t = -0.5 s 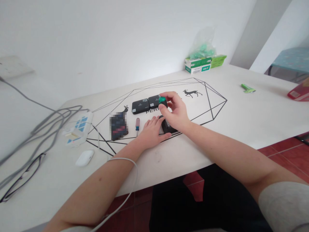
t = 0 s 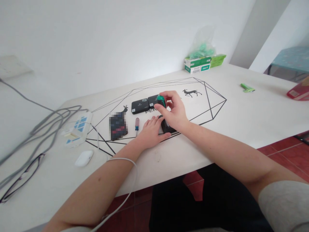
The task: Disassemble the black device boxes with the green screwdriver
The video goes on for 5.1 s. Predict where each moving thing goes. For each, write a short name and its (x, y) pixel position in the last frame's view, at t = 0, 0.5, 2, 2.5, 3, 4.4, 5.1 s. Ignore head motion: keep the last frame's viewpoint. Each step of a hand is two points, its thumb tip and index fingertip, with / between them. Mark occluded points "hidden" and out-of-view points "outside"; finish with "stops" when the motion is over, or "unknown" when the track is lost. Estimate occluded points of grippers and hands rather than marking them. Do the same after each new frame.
right hand: (156, 105)/(160, 96) (156, 107)/(160, 98) (161, 105)/(160, 100) (161, 107)/(153, 102) (158, 109)/(157, 99) (158, 109)/(160, 101) (159, 107)/(162, 100)

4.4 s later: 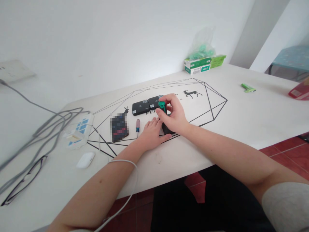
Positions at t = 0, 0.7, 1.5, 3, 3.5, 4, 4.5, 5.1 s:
green and black screwdriver: (164, 110) (165, 109) (179, 93) (175, 98) (176, 96) (175, 98) stops
right hand: (158, 110)/(160, 102) (159, 108)/(162, 102) (174, 89)/(179, 83) (172, 96)/(170, 90) (171, 94)/(174, 88) (178, 89)/(172, 87) (175, 92)/(175, 83) (176, 92)/(173, 86)

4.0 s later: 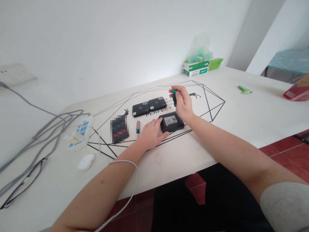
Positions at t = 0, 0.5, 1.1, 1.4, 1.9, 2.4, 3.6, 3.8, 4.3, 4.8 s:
right hand: (177, 91)/(171, 89) (175, 94)/(175, 85) (176, 94)/(173, 88) (167, 97)/(169, 90) (167, 98)/(170, 90) (174, 96)/(172, 90) (171, 97)/(171, 87) (172, 97)/(170, 89) stops

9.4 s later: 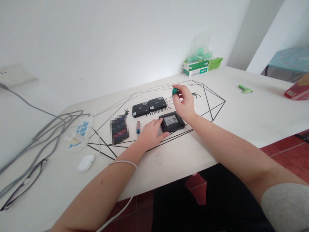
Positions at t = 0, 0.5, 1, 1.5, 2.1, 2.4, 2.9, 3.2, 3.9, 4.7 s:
green and black screwdriver: (175, 97) (178, 94) (175, 97) (176, 96) (177, 96) (167, 103) (169, 103) (168, 106) (164, 109) (164, 108)
left hand: (168, 132)/(162, 119) (168, 132)/(163, 119) (168, 132)/(162, 119) (168, 132)/(162, 119) (168, 132)/(162, 119) (161, 124)/(160, 124) (149, 121)/(151, 115) (164, 128)/(163, 121) (168, 133)/(163, 122) (168, 133)/(163, 123)
right hand: (176, 96)/(172, 88) (178, 94)/(175, 85) (176, 96)/(172, 88) (176, 96)/(173, 87) (178, 90)/(178, 83) (169, 97)/(170, 90) (169, 98)/(169, 91) (167, 102)/(165, 94) (160, 109)/(160, 102) (158, 110)/(158, 100)

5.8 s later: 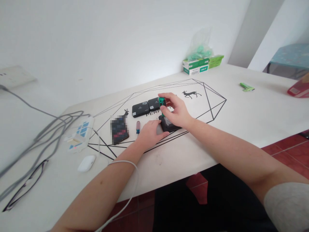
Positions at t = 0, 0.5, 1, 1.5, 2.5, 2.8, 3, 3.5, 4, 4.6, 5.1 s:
green and black screwdriver: (163, 108) (166, 102) (167, 99) (159, 102) (161, 105) (160, 105) (159, 105) (159, 103) (160, 102) (162, 101) (159, 104)
left hand: (168, 132)/(162, 123) (167, 131)/(163, 122) (152, 121)/(154, 118) (171, 134)/(163, 120) (171, 137)/(162, 120) stops
right hand: (162, 107)/(158, 97) (165, 101)/(164, 90) (166, 97)/(167, 87) (158, 101)/(156, 91) (155, 107)/(155, 96) (160, 104)/(155, 94) (155, 107)/(154, 96) (156, 107)/(154, 93) (160, 105)/(155, 92) (162, 104)/(158, 89) (160, 107)/(154, 94)

